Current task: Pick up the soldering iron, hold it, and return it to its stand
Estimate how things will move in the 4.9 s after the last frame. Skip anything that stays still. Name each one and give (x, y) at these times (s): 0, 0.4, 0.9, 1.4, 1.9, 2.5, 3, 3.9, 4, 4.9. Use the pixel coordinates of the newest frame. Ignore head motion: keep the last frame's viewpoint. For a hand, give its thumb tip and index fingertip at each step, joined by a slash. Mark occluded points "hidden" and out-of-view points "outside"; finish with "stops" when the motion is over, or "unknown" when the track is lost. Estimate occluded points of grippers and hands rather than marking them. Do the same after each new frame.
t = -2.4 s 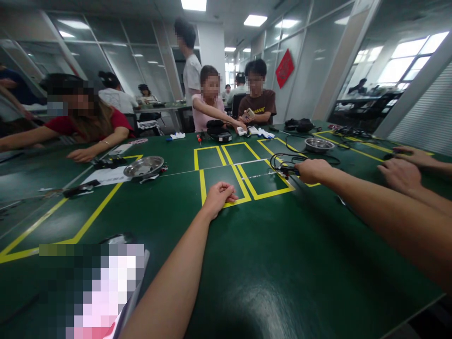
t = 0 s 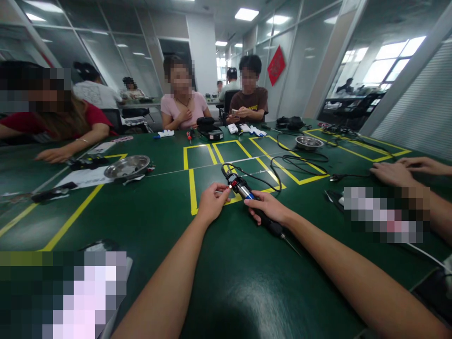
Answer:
black corded soldering iron with blue band: (254, 202) (257, 203) (254, 207) (251, 208) (252, 207) (244, 199) (234, 186) (250, 206) stops
left hand: (232, 191)/(229, 189) (228, 185)/(226, 186) (231, 189)/(230, 190) (230, 189)/(227, 193) (227, 190)/(227, 191) (217, 185)/(215, 184) (192, 185)/(191, 182) (228, 187)/(229, 195) (228, 188)/(229, 196) (227, 192)/(226, 192)
right hand: (247, 202)/(247, 201) (250, 202)/(250, 201) (247, 208)/(245, 203) (247, 206)/(243, 205) (245, 206)/(242, 204) (235, 200)/(237, 198) (229, 188)/(229, 186) (243, 205)/(243, 203) stops

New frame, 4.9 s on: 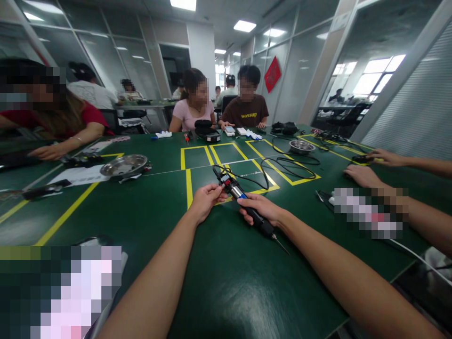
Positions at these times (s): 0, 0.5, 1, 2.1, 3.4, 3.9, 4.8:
black corded soldering iron with blue band: (246, 202) (244, 201) hidden (273, 172) (234, 197) (232, 197) (272, 179)
left hand: (224, 189)/(223, 189) (223, 188)/(222, 189) (217, 187)/(213, 182) (220, 189)/(219, 186) (211, 184)/(211, 186) (211, 185)/(213, 187) (209, 186)/(208, 185)

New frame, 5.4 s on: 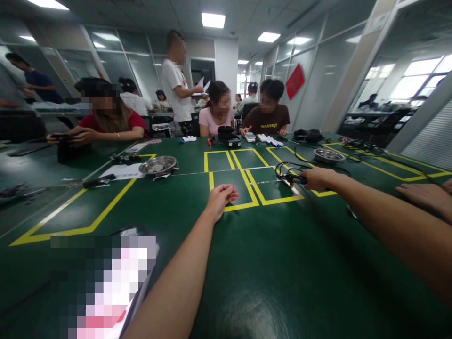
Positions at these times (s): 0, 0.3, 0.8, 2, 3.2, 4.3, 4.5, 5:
black corded soldering iron with blue band: (311, 180) (303, 182) (253, 204) (257, 202) (258, 204) (310, 178) (315, 174) (289, 187)
left hand: (234, 188)/(234, 188) (233, 187)/(233, 188) (234, 185)/(235, 188) (237, 186)/(237, 189) (243, 188)/(241, 190) (244, 192)/(243, 191) (244, 192)/(242, 191) (240, 191)/(239, 192)
right hand: (306, 188)/(304, 183) (290, 186)/(294, 185) (247, 199)/(246, 201) (253, 199)/(252, 201) (254, 202)/(253, 201) (308, 182)/(303, 178) (309, 180)/(305, 176) (283, 192)/(282, 184)

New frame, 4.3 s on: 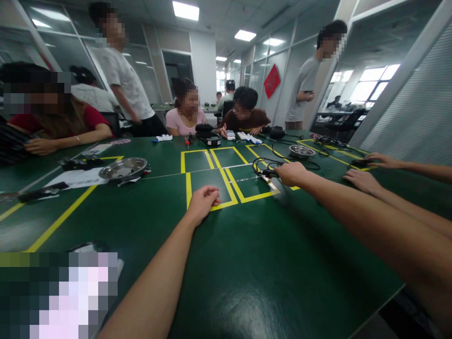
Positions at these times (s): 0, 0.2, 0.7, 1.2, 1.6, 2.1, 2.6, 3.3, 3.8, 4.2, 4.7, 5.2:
black corded soldering iron with blue band: (284, 173) (287, 169) (264, 184) (230, 203) (233, 201) (235, 202) (235, 202) (295, 162) (290, 170) (288, 172) (249, 190) (235, 202)
right hand: (282, 177)/(278, 173) (282, 175)/(279, 172) (258, 189)/(258, 181) (222, 203)/(223, 201) (228, 202)/(228, 200) (230, 202)/(229, 199) (228, 204)/(227, 201) (289, 168)/(288, 163) (286, 174)/(283, 171) (283, 174)/(281, 174) (241, 188)/(244, 189) (229, 204)/(228, 200)

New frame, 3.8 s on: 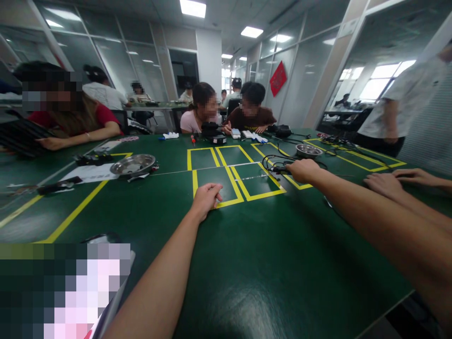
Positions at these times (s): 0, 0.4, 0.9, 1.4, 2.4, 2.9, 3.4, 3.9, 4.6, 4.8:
black corded soldering iron with blue band: (297, 169) (295, 171) (255, 189) (242, 200) (244, 200) (244, 200) (241, 204) stops
right hand: (293, 174)/(289, 171) (290, 174)/(287, 173) (248, 186)/(250, 187) (237, 201)/(235, 198) (240, 199)/(237, 197) (240, 199)/(235, 198) (245, 190)/(240, 189) (237, 198)/(234, 204) (247, 186)/(244, 197) (246, 189)/(255, 203)

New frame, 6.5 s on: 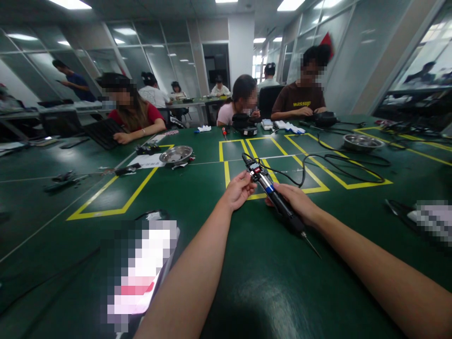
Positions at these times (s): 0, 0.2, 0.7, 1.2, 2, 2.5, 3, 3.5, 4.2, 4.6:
black corded soldering iron with blue band: (275, 196) (275, 194) (275, 195) (275, 195) (278, 192) (333, 162) (327, 166) (271, 191) (273, 195) (275, 195)
right hand: (275, 185)/(272, 192) (276, 181)/(272, 191) (280, 181)/(275, 182) (290, 176)/(286, 170) (271, 190)/(271, 191) (327, 167)/(327, 165) (315, 172)/(321, 168) (264, 186)/(265, 190) (266, 190)/(264, 194) (268, 189)/(265, 193)

